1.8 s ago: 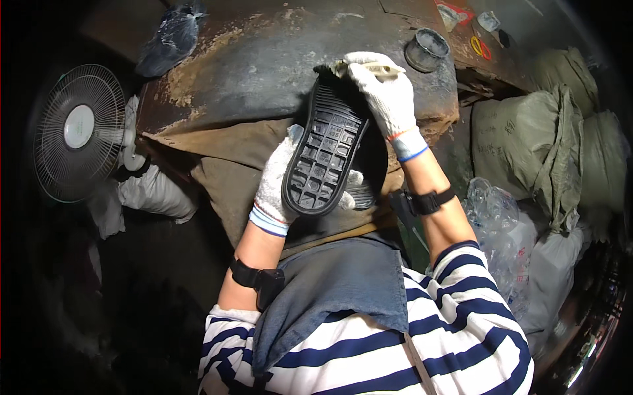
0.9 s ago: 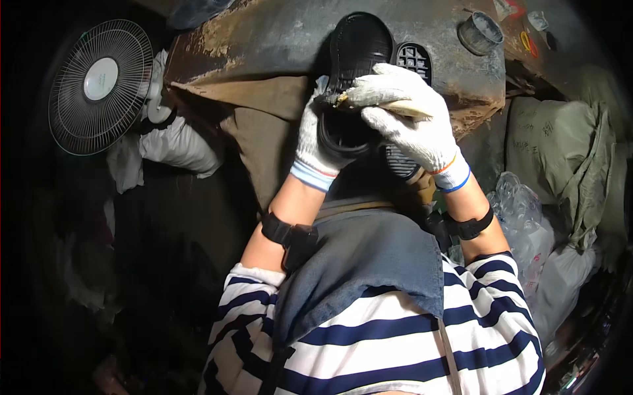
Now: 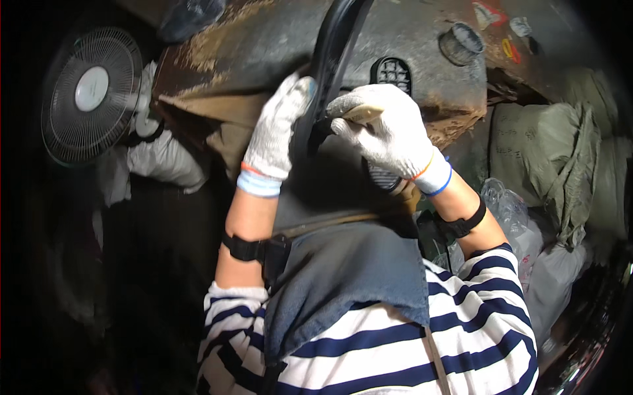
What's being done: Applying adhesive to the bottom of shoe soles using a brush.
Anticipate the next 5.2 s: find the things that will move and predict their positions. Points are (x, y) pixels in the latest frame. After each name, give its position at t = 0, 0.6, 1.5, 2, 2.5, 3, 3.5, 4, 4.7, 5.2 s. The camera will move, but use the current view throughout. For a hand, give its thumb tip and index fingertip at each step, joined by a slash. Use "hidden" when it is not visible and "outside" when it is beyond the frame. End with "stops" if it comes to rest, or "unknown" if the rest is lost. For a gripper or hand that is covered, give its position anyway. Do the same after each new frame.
black rubber shoe sole: (326, 64) (339, 90) (340, 110) (335, 114) (297, 88) (107, 242) hidden hidden hidden hidden
black rubber shoe sole: (388, 118) (388, 118) (388, 118) (388, 118) (388, 118) (388, 118) (376, 118) (447, 96) outside (462, 32)
wooden-handled glue brush: (354, 117) (395, 79) (373, 38) (353, 52) (320, 142) (443, 51) (453, 31) (478, 39) (504, 55) (458, 11)
left hand: (305, 95)/(310, 79) (302, 101)/(335, 99) (295, 107)/(350, 111) (296, 106)/(352, 110) (265, 97)/(304, 87) (117, 262)/(116, 223) (366, 103)/(379, 89) (381, 73)/(393, 70) (321, 6)/(384, 8) (354, 45)/(410, 53)
right hand: (341, 120)/(339, 108) (380, 64)/(381, 60) (363, 41)/(361, 32) (349, 57)/(345, 47) (316, 154)/(306, 138) (463, 64)/(448, 42) (465, 43)/(459, 27) (473, 38)/(474, 35) (509, 54)/(506, 44) (466, 19)/(458, 1)

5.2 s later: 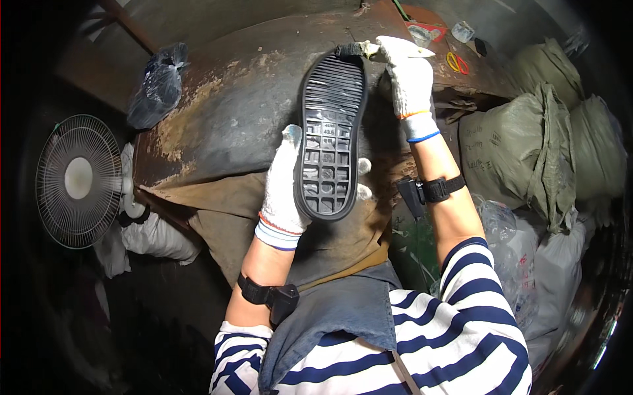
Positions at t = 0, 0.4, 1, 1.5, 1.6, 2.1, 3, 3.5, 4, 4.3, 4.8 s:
black rubber shoe sole: (329, 136) (313, 140) (309, 147) (325, 168) (328, 171) (320, 178) (301, 177) (252, 170) (270, 185) (273, 175) (261, 164)
wooden-handled glue brush: (381, 49) (334, 123) (376, 142) (390, 99) (377, 89) (345, 109) (313, 153) (321, 212) (309, 160) (315, 184) (306, 211)
left hand: (281, 131)/(335, 122) (273, 135)/(315, 124) (280, 152)/(299, 132) (283, 163)/(328, 163) (285, 162)/(334, 162) (285, 164)/(331, 158) (272, 170)/(309, 152) (213, 162)/(265, 142) (260, 166)/(272, 148) (255, 163)/(272, 154) (238, 185)/(262, 164)
right hand: (391, 56)/(378, 39) (331, 127)/(327, 111) (368, 142)/(365, 127) (373, 100)/(373, 95) (362, 88)/(362, 82) (340, 114)/(336, 106) (310, 161)/(301, 152) (317, 227)/(308, 216) (295, 181)/(294, 168) (297, 194)/(293, 183) (299, 214)/(294, 208)

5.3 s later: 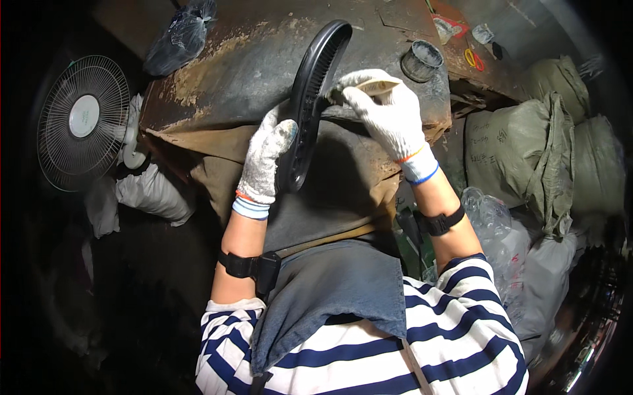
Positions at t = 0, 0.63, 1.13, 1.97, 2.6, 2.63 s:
black rubber shoe sole: (311, 104) (319, 122) (314, 127) (305, 135) (234, 109) (231, 108)
wooden-handled glue brush: (361, 90) (367, 84) (369, 52) (311, 114) (328, 179) (326, 171)
left hand: (284, 122)/(296, 106) (279, 123)/(330, 124) (273, 124)/(328, 121) (271, 133)/(320, 120) (190, 130)/(264, 99) (186, 133)/(255, 95)
right hand: (348, 91)/(346, 84) (360, 83)/(358, 73) (361, 53)/(363, 46) (306, 123)/(299, 113) (321, 196)/(312, 185) (320, 186)/(311, 174)

